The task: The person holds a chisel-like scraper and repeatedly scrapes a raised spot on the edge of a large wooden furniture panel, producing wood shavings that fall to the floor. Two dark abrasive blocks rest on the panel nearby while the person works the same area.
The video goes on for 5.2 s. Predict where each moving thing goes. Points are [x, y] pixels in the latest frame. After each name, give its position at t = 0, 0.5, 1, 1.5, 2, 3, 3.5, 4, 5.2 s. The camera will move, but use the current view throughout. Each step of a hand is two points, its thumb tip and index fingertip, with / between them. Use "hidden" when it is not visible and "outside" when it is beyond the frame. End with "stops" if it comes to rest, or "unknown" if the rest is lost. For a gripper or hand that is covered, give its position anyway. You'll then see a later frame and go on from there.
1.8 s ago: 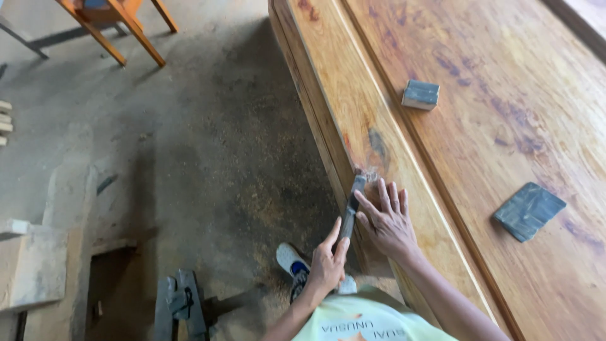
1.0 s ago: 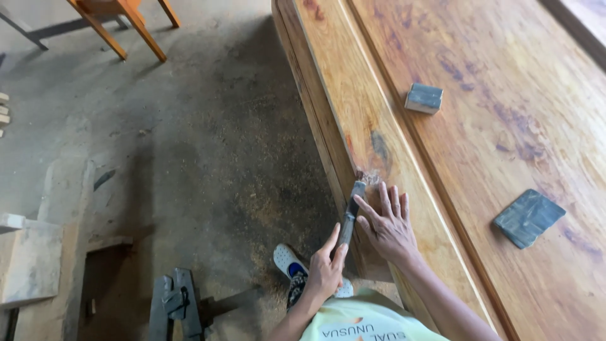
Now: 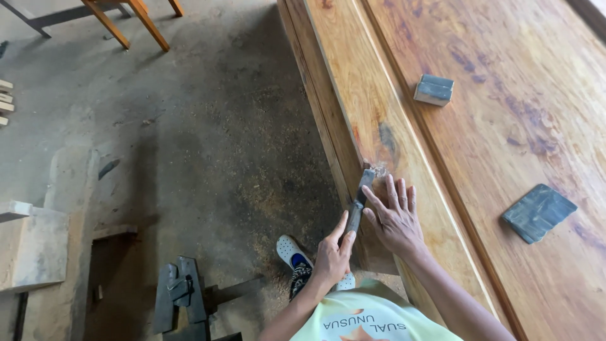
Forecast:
left hand: [351, 235]/[346, 212] [353, 233]/[345, 211] [352, 237]/[345, 214] [356, 230]/[348, 209] [360, 219]/[353, 200] [354, 231]/[346, 210] [358, 228]/[348, 205] [355, 235]/[346, 214] [337, 238]/[334, 220]
right hand: [365, 211]/[367, 187] [365, 212]/[366, 187] [366, 208]/[366, 186] [367, 207]/[368, 184] [369, 206]/[369, 180] [367, 208]/[369, 184] [368, 207]/[371, 183] [372, 207]/[369, 185] [375, 202]/[372, 182]

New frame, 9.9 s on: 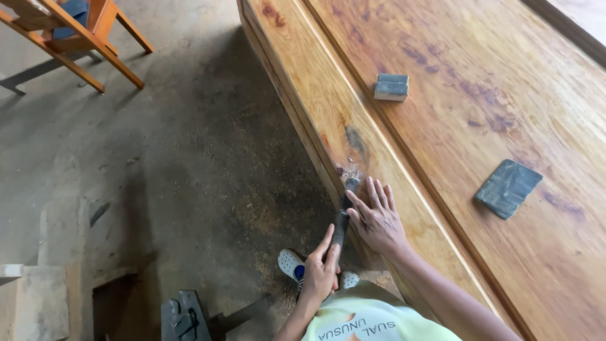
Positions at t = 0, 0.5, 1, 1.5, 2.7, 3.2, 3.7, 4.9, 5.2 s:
long-handled metal chisel scraper: [341, 222] [339, 226] [340, 220] [337, 226] [342, 207] [338, 214] [339, 215] [340, 227] [339, 226]
left hand: [338, 246]/[332, 226] [331, 253]/[329, 232] [335, 244]/[331, 223] [328, 253]/[326, 232] [338, 229]/[333, 208] [330, 241]/[325, 220] [333, 239]/[327, 220] [331, 249]/[328, 229] [330, 251]/[327, 230]

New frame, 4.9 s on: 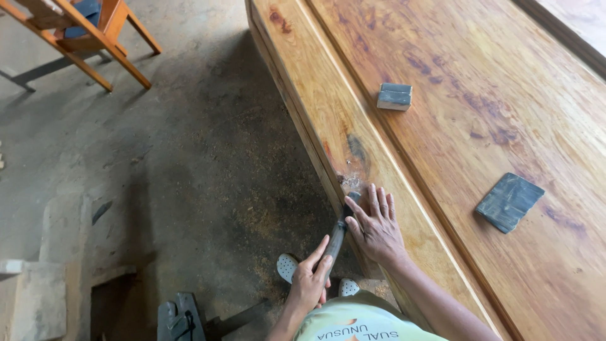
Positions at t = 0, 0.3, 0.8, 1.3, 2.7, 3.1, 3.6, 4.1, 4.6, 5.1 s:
left hand: [328, 256]/[326, 236] [328, 258]/[325, 237] [333, 248]/[329, 228] [330, 250]/[326, 230] [331, 270]/[318, 232] [333, 255]/[328, 230] [332, 260]/[328, 235] [333, 257]/[325, 232] [323, 263]/[315, 238] [314, 258]/[326, 243]

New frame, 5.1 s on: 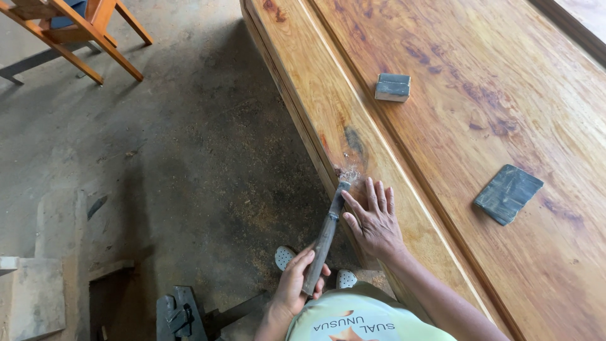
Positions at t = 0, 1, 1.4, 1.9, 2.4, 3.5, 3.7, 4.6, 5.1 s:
left hand: [311, 254]/[323, 239] [318, 253]/[319, 234] [325, 240]/[325, 221] [319, 250]/[320, 231] [320, 251]/[321, 231] [322, 249]/[323, 229] [326, 249]/[325, 229] [324, 250]/[323, 231] [320, 253]/[322, 233]

